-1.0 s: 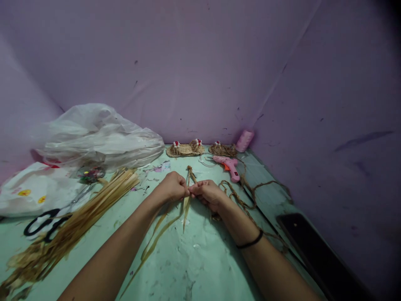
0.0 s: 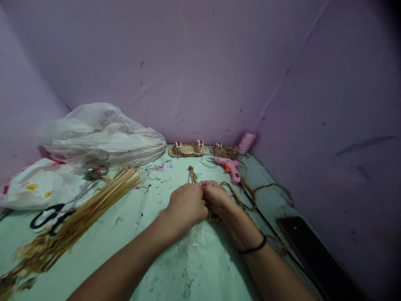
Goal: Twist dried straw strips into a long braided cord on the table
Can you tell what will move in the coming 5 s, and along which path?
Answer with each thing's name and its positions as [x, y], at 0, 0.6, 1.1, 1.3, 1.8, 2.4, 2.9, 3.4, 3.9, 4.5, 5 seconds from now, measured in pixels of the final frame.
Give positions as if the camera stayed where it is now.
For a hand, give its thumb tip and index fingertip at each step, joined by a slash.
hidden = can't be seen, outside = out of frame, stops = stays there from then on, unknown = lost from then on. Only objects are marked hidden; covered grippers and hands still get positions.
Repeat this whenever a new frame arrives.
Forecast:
left hand: [198, 196]/[196, 196] [193, 194]/[192, 197] [189, 196]/[188, 200] [185, 202]/[184, 204] [189, 198]/[186, 202] [192, 195]/[193, 197] [192, 196]/[192, 200] [189, 196]/[189, 197] [191, 194]/[190, 195] [191, 195]/[190, 196] [191, 201]/[191, 206]
right hand: [196, 192]/[196, 190] [193, 195]/[194, 193] [196, 193]/[196, 194] [195, 193]/[196, 194] [195, 193]/[196, 194] [198, 194]/[197, 195] [199, 195]/[202, 199] [194, 196]/[196, 197] stops

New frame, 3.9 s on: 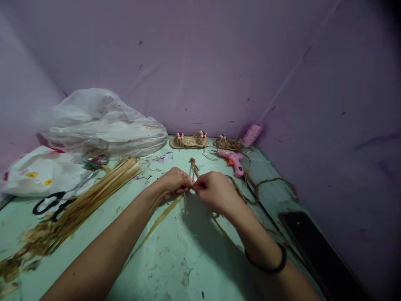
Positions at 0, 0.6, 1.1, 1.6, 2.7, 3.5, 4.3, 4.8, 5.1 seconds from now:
left hand: [192, 186]/[191, 187] [192, 187]/[191, 188] [191, 194]/[191, 199] [197, 196]/[196, 201] [192, 190]/[187, 188] [193, 185]/[187, 186] [190, 191]/[188, 191] [182, 189]/[182, 193] [141, 156]/[139, 158]
right hand: [198, 189]/[196, 190] [195, 187]/[196, 189] [196, 187]/[197, 188] [199, 188]/[197, 186] [202, 189]/[200, 189] [194, 192]/[195, 194] [191, 189]/[193, 192] stops

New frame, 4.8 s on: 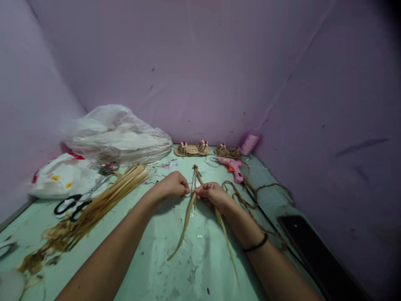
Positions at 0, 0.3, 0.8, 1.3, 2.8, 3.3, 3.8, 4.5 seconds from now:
left hand: [188, 192]/[188, 196] [153, 162]/[151, 163] [183, 186]/[181, 188] [199, 195]/[200, 197] [197, 196]/[195, 202] [197, 190]/[191, 196] [198, 193]/[198, 196] [195, 197]/[193, 196]

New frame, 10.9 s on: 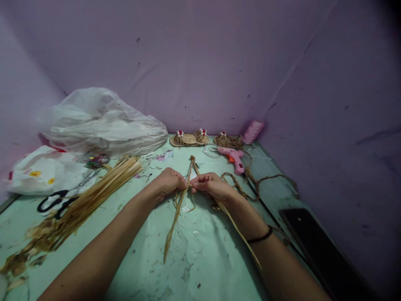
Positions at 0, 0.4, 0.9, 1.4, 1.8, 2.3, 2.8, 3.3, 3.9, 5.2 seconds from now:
dried straw strip: hidden hidden hidden hidden hidden hidden [139, 166] [173, 197] [157, 214] [194, 223]
left hand: [188, 187]/[185, 189] [189, 186]/[187, 188] [188, 186]/[189, 187] [182, 187]/[180, 190] [162, 182]/[161, 186] [118, 171]/[118, 171] [133, 168]/[135, 170] [177, 189]/[176, 193] [187, 183]/[182, 187] [187, 188]/[189, 191]

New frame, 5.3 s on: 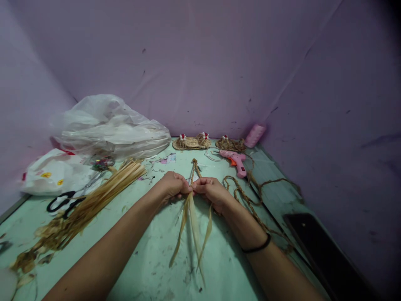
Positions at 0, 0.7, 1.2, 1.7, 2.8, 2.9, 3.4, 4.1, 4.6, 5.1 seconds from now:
dried straw strip: [195, 226] [204, 225] [201, 228] [198, 227] [200, 236] [198, 235] [200, 238] [202, 236] [216, 222] hidden
right hand: [192, 188]/[193, 189] [192, 187]/[194, 188] [192, 189]/[193, 190] [192, 188]/[193, 190] [198, 196]/[195, 197] [198, 196]/[196, 197] [194, 196]/[191, 198] [190, 201]/[192, 179] [202, 189]/[204, 193] [191, 198]/[192, 197]

